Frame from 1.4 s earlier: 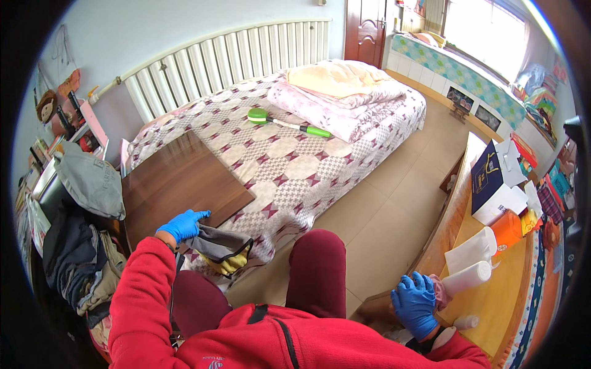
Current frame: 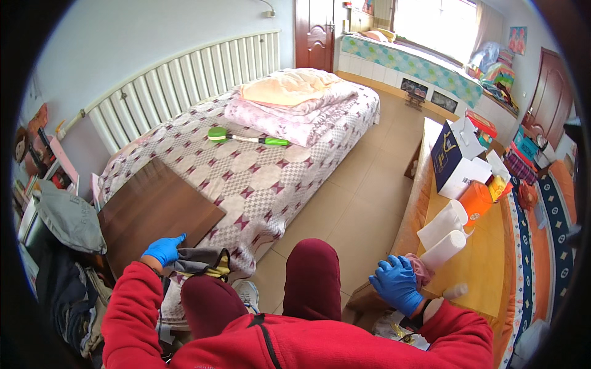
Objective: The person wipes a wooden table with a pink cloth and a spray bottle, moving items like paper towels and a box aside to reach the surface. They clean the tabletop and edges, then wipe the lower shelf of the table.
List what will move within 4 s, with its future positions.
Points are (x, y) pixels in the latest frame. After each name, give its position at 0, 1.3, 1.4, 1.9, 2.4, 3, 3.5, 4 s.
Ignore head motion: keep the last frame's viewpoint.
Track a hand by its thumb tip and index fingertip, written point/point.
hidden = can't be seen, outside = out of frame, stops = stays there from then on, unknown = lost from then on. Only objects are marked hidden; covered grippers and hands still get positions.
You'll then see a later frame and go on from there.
gray and yellow cloth: (203, 263) (233, 200) (232, 199) (225, 198) (221, 197) (222, 181) stops
left hand: (178, 253)/(183, 236) (215, 207)/(217, 203) (215, 206)/(217, 202) (209, 206)/(209, 205) (204, 204)/(203, 206) (212, 183)/(214, 188) stops
right hand: (373, 279)/(381, 278) (374, 285)/(382, 282) (373, 283)/(382, 279) (370, 282)/(380, 281) (373, 283)/(380, 282) (420, 322)/(434, 308) (389, 357)/(385, 355) (377, 344)/(391, 345)

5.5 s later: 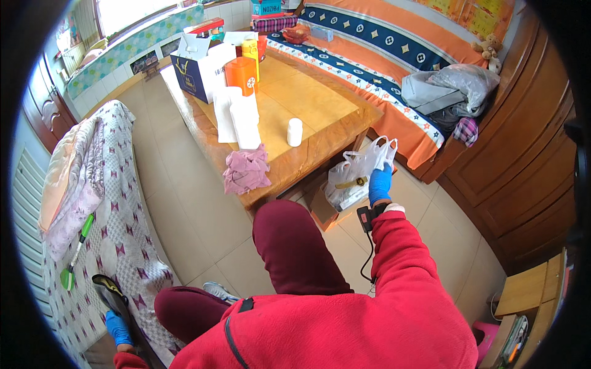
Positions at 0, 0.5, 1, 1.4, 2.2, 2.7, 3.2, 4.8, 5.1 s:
gray and yellow cloth: (111, 295) (116, 302) (128, 316) (118, 312) (110, 294) (128, 196) (186, 177) (222, 161) (222, 161)
cardboard box holding plastic bags: (354, 184) (328, 184) stops
left hand: (113, 312)/(115, 314) (110, 313)/(116, 315) (135, 339)/(130, 334) (113, 323)/(117, 322) (96, 299)/(97, 299) (93, 170)/(100, 157) (170, 162)/(170, 156) (221, 166)/(221, 158) (222, 166)/(221, 159)
right hand: (376, 169)/(380, 161) (312, 146)/(314, 137) (328, 134)/(328, 135) (323, 139)/(323, 137) (374, 177)/(369, 171) (350, 195)/(343, 172) (296, 143)/(309, 121) (304, 130)/(291, 118) (305, 128)/(291, 117)

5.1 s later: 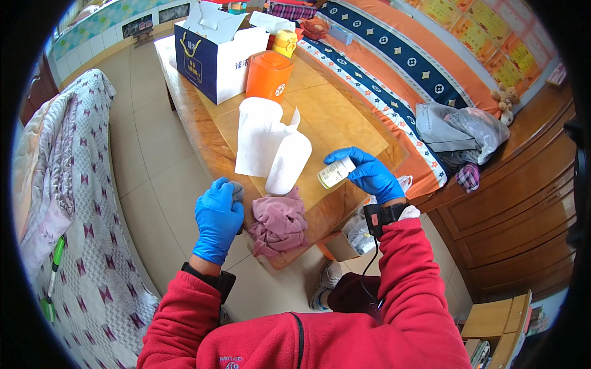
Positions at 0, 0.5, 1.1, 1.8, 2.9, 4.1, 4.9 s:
gray and yellow cloth: (235, 194) (236, 194) (237, 193) (238, 192) (202, 219) stops
small white bottle: (336, 173) (333, 161) (339, 145) (345, 135) stops
thin white paper roll: (288, 163) (288, 163) (288, 163) (288, 163) (326, 86) (291, 90) (291, 90)
thick white paper roll with loose sheet: (259, 135) (259, 135) (259, 135) (259, 135) (259, 135) (260, 130) (315, 118)
right hand: (351, 177)/(334, 157) (349, 167)/(331, 146) (349, 150)/(337, 132) (349, 132)/(356, 105) (337, 72)/(352, 51) (262, 134)/(275, 91) (313, 118)/(329, 84)

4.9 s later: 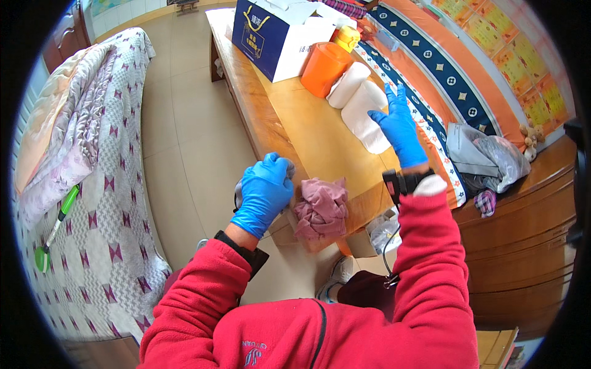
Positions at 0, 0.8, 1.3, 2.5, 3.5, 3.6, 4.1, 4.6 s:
gray and yellow cloth: (240, 191) (264, 186) (294, 183) (253, 193) (256, 199) (257, 196) (241, 186) (242, 185)
pink cloth: (321, 208) (363, 186) (390, 205) (373, 202) (378, 198) (367, 196) (363, 182) (368, 186)
left hand: (284, 176)/(286, 169) (257, 161)/(262, 149) (289, 190)/(293, 180) (294, 203)/(298, 193) (246, 159)/(250, 144) (245, 157)/(248, 141) (224, 149)/(227, 132) (228, 149)/(231, 135)
right hand: (366, 115)/(385, 87) (372, 187)/(369, 177) (388, 202)/(403, 194) (370, 201)/(384, 193) (377, 208)/(394, 185) (357, 201)/(368, 177) (357, 185)/(363, 165) (362, 192)/(365, 170)

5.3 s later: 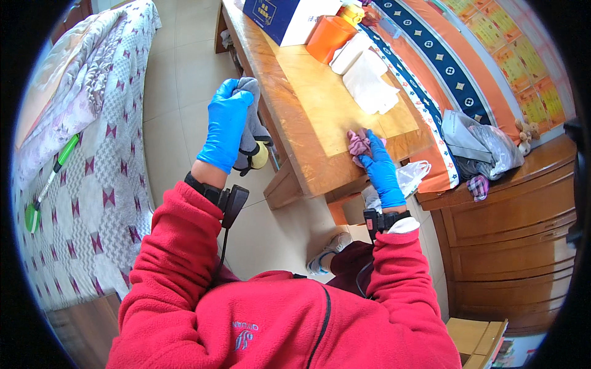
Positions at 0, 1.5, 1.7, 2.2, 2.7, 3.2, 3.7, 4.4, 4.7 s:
gray and yellow cloth: (252, 132) (246, 154) (245, 149) (252, 117) (294, 125) (259, 119) (242, 81) (212, 81) (208, 72)
pink cloth: (361, 147) (334, 151) (333, 149) (400, 142) (420, 140) (334, 160) (281, 66) (275, 134) (240, 55)
left hand: (246, 94)/(251, 83) (251, 105)/(254, 112) (255, 102)/(253, 106) (298, 126)/(291, 122) (300, 125)/(295, 122) (252, 68)/(250, 79) (220, 44)/(224, 52) (184, 45)/(189, 50) (181, 43)/(188, 50)
right hand: (360, 155)/(367, 133) (328, 160)/(332, 140) (326, 158)/(330, 139) (395, 149)/(403, 138) (414, 144)/(418, 139) (340, 177)/(347, 147) (287, 76)/(287, 63) (289, 156)/(273, 130) (245, 60)/(244, 54)

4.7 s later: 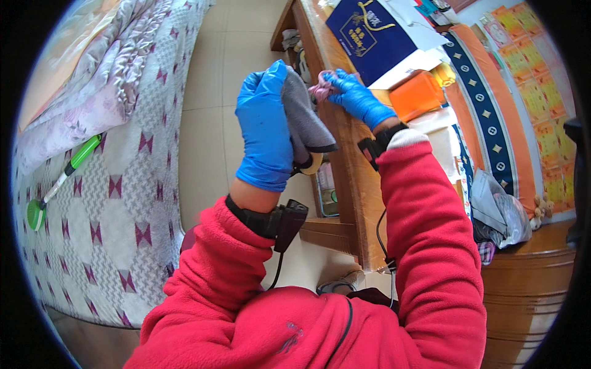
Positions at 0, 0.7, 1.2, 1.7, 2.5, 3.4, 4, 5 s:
gray and yellow cloth: (307, 125) (305, 132) (342, 102) (436, 239) (416, 216) (416, 219) (416, 220) (430, 232)
pink cloth: (324, 86) (363, 261) (427, 216) (398, 231) (313, 236) (315, 238) (299, 237) (406, 250)
left hand: (276, 67)/(281, 77) (270, 75)/(283, 81) (329, 83)/(322, 63) (433, 214)/(439, 204) (317, 229)/(311, 227) (321, 226)/(320, 225) (300, 218)/(306, 226) (412, 244)/(439, 216)
right hand: (325, 90)/(323, 82) (362, 265)/(360, 249) (417, 229)/(434, 202) (453, 248)/(460, 233) (406, 216)/(417, 209) (408, 221)/(418, 211) (408, 222)/(418, 211) (404, 260)/(403, 250)

